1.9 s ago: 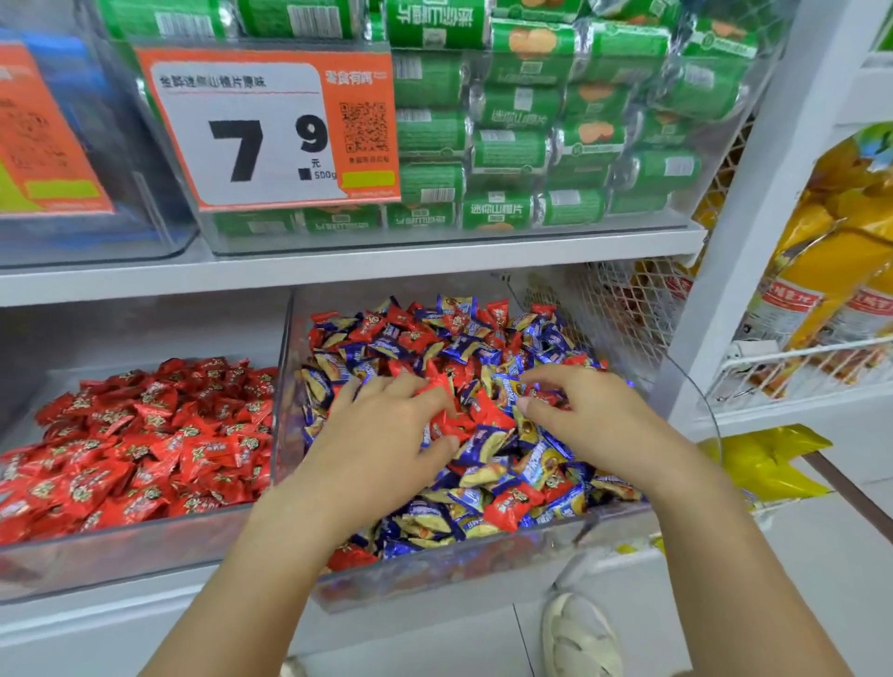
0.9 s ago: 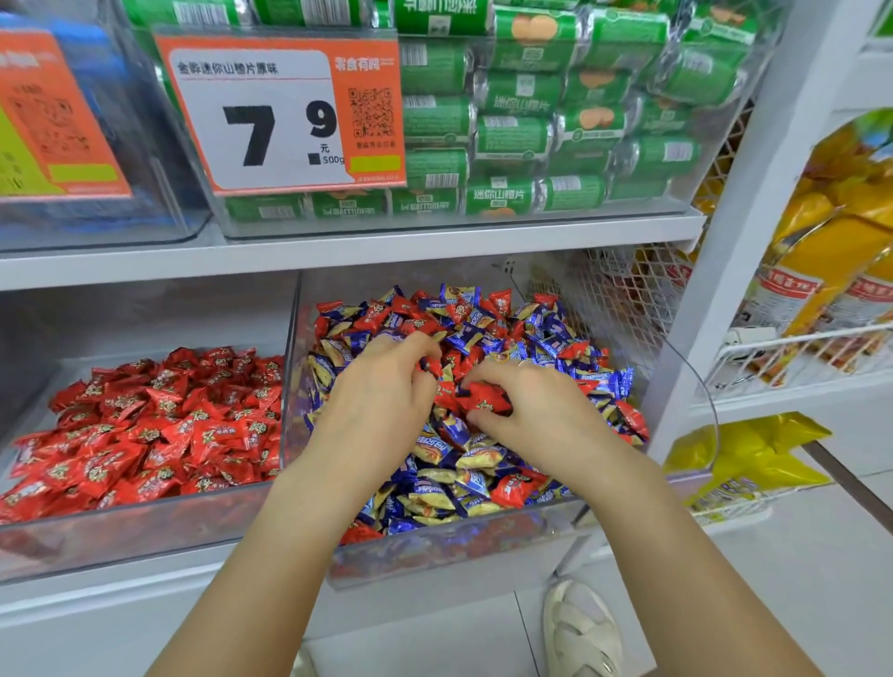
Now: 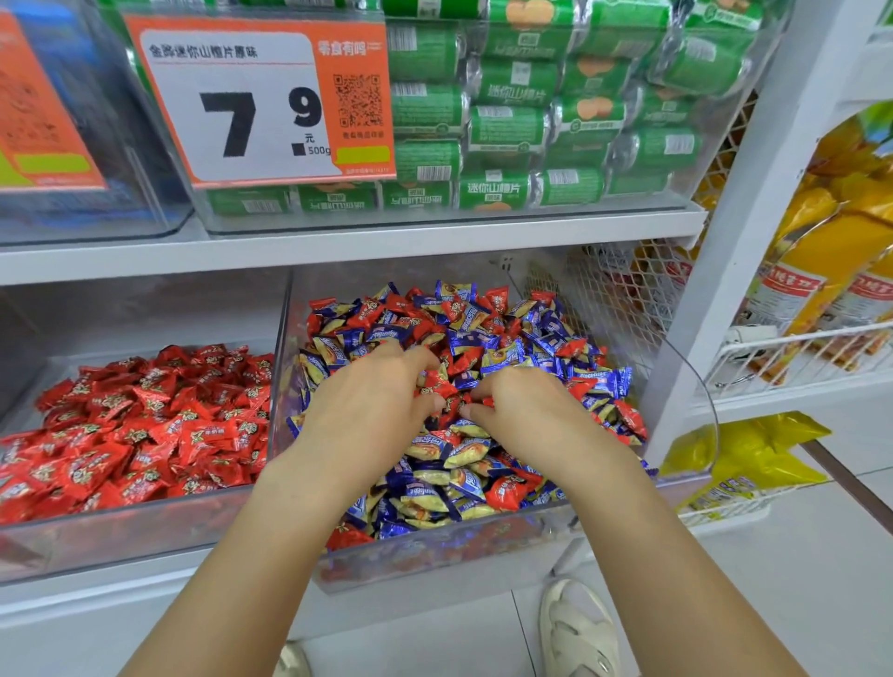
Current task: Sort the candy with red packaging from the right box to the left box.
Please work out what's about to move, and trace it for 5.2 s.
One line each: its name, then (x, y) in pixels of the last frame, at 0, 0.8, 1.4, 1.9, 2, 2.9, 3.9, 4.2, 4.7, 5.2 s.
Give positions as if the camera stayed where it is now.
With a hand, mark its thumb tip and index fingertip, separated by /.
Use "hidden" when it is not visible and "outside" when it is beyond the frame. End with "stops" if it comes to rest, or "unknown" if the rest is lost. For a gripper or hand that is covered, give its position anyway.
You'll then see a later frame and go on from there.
handful of red-wrapped candies: (435, 387) (454, 408) (429, 383) (383, 335) (375, 337) (471, 432) (484, 430) (418, 375) (130, 385) hidden
handful of red-wrapped candies: (481, 402) (608, 367) (569, 368) (572, 352) (575, 349) (539, 429) (560, 408) (580, 409) (262, 355) hidden
left hand: (444, 385)/(441, 348) (463, 424)/(457, 391) (445, 376)/(432, 355) (391, 342)/(402, 313) (376, 345)/(394, 327) (482, 432)/(481, 400) (499, 424)/(490, 398) (444, 384)/(435, 355) (162, 397)/(148, 384) (69, 400)/(67, 361)
right hand: (459, 401)/(481, 405) (586, 363)/(574, 377) (531, 356)/(543, 363) (549, 355)/(550, 342) (552, 353)/(550, 348) (527, 439)/(518, 431) (526, 425)/(550, 403) (561, 416)/(594, 424) (214, 356)/(240, 377) (256, 360)/(257, 334)

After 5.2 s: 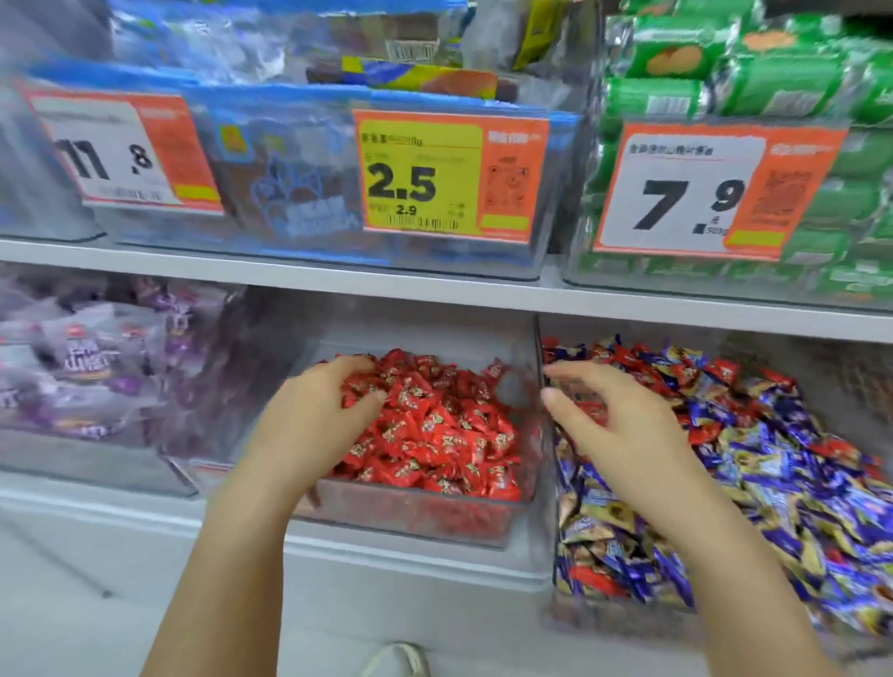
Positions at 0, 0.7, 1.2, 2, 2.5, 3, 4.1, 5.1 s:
handful of red-wrapped candies: hidden hidden (622, 395) hidden hidden hidden (682, 435) (652, 403)
handful of red-wrapped candies: hidden hidden (697, 453) (699, 441) (805, 437) (741, 440) (841, 458) (756, 470)
left hand: (382, 390)/(377, 356) (565, 425)/(543, 361) (647, 385)/(615, 380) (641, 389)/(620, 380) (637, 396)/(676, 355) (677, 416)/(638, 390) (664, 440)/(700, 416) (702, 410)/(670, 402)
right hand: (544, 393)/(535, 368) (644, 420)/(629, 384) (669, 463)/(679, 467) (669, 428)/(672, 442) (778, 419)/(793, 430) (703, 430)/(714, 429) (801, 456)/(828, 462) (728, 476)/(723, 462)

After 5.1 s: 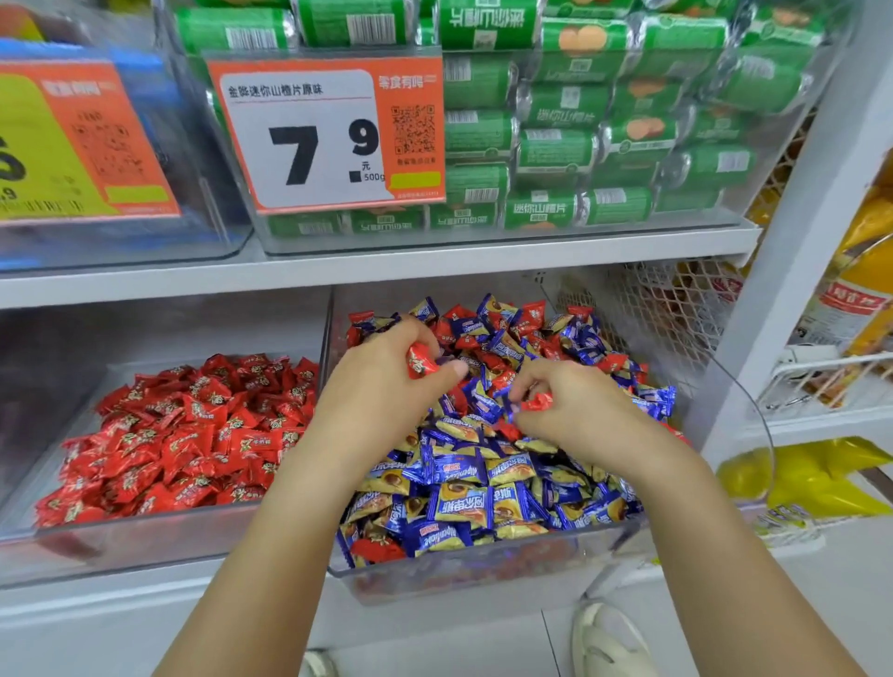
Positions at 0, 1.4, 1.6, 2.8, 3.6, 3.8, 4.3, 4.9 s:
handful of red-wrapped candies: (423, 360) (444, 367) (446, 355) (471, 393) (277, 386) (252, 388) (310, 387) (100, 394)
handful of red-wrapped candies: (536, 401) (539, 404) (557, 373) (531, 369) (449, 352) (514, 371) (507, 411) hidden
left hand: (465, 357)/(443, 356) (462, 351)/(442, 355) (454, 335)/(438, 334) (454, 391)/(479, 359) (294, 380)/(300, 370) (269, 378)/(276, 365) (325, 372)/(332, 366) (150, 379)/(131, 379)
right hand: (514, 412)/(510, 400) (525, 417)/(524, 392) (536, 381)/(538, 368) (515, 377)/(509, 365) (428, 343)/(432, 340) (488, 368)/(496, 374) (482, 414)/(489, 418) (146, 408)/(206, 346)

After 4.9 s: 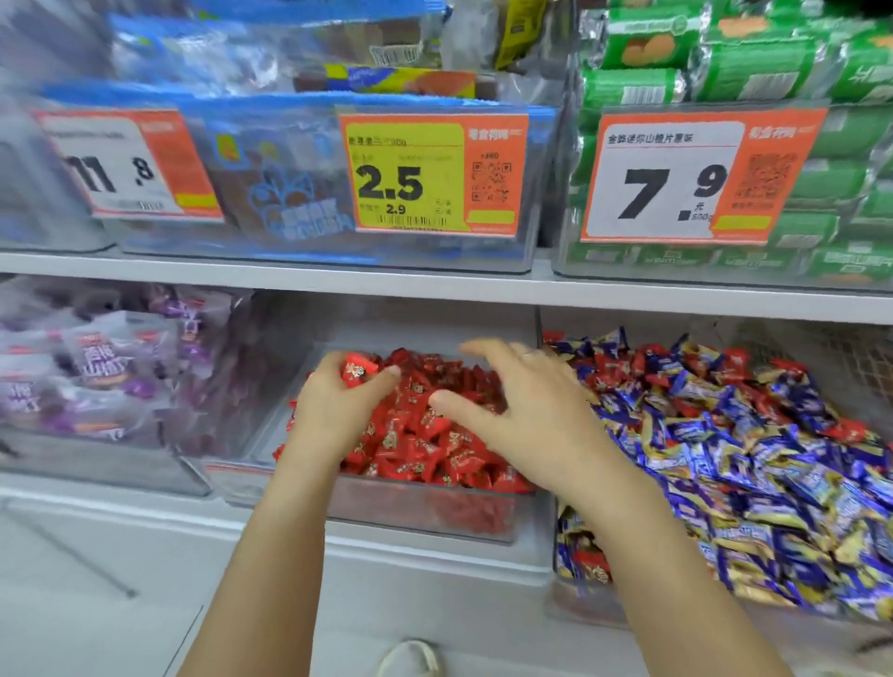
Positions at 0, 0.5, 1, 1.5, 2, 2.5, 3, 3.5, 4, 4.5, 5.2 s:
handful of red-wrapped candies: hidden hidden hidden hidden hidden hidden hidden (698, 463) (642, 399) (682, 448) (677, 434)
handful of red-wrapped candies: hidden hidden hidden hidden hidden hidden (763, 513) (742, 519) (767, 499) (782, 437) (809, 431)
left hand: (396, 365)/(377, 361) (529, 374)/(517, 363) (558, 400)/(532, 362) (558, 402)/(534, 375) (549, 407)/(530, 357) (551, 414)/(526, 362) (643, 398)/(659, 373) (709, 467)/(706, 431) (665, 404)/(662, 395) (724, 453)/(674, 390) (697, 435)/(677, 428)
right hand: (431, 392)/(456, 346) (663, 422)/(656, 423) (580, 484)/(575, 420) (721, 460)/(727, 415) (592, 330)/(588, 333) (588, 413)/(585, 420) (807, 443)/(794, 442) (712, 505)/(690, 460) (751, 497)/(713, 428) (754, 413)/(720, 399) (737, 421)/(783, 442)

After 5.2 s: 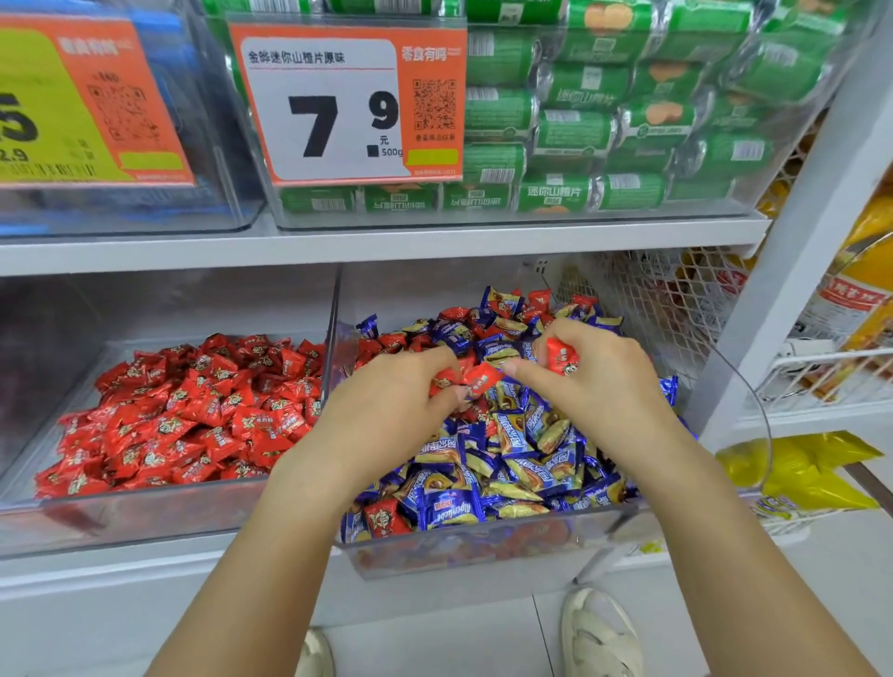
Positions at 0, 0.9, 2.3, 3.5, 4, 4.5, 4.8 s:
handful of red-wrapped candies: (458, 378) (453, 353) (184, 344) hidden hidden hidden hidden
handful of red-wrapped candies: (560, 356) (510, 364) (336, 345) hidden hidden hidden hidden
left hand: (471, 377)/(460, 373) (449, 336)/(442, 314) (228, 342)/(221, 335) (249, 342)/(245, 327) (350, 383)/(346, 365) (349, 380)/(341, 352) (348, 388)/(341, 356)
right hand: (502, 358)/(542, 370) (487, 360)/(499, 350) (306, 342)/(314, 351) (427, 373)/(421, 355) (452, 315)/(447, 307) (354, 328)/(367, 343) (404, 357)/(388, 381)

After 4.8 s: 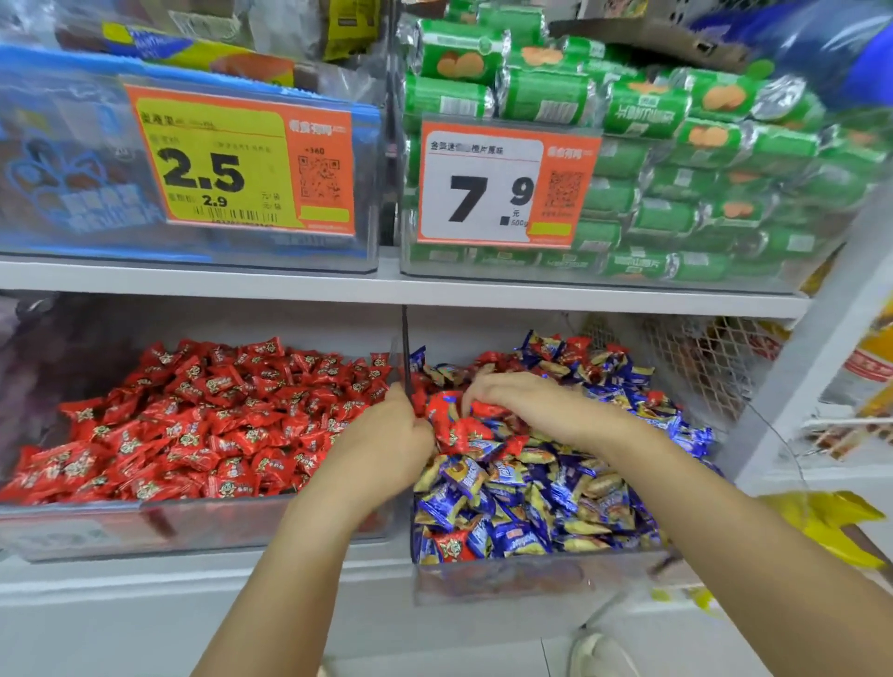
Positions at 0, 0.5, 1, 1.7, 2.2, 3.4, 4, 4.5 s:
handful of red-wrapped candies: hidden hidden hidden (478, 387) (455, 375) (506, 385) (470, 365) (468, 374)
handful of red-wrapped candies: hidden (570, 495) (570, 495) (567, 500) (605, 411) (626, 394) (530, 393) (564, 388)
left hand: (416, 416)/(404, 384) (453, 367)/(467, 338) (540, 460)/(548, 400) (468, 392)/(519, 370) (474, 366)/(475, 371) (540, 385)/(516, 362) (474, 363)/(457, 352) (446, 371)/(459, 355)
right hand: (471, 392)/(452, 412) (610, 398)/(586, 402) (562, 446)/(553, 400) (545, 506)/(526, 473) (608, 393)/(590, 417) (596, 397)/(619, 392) (533, 394)/(525, 394) (560, 383)/(549, 377)

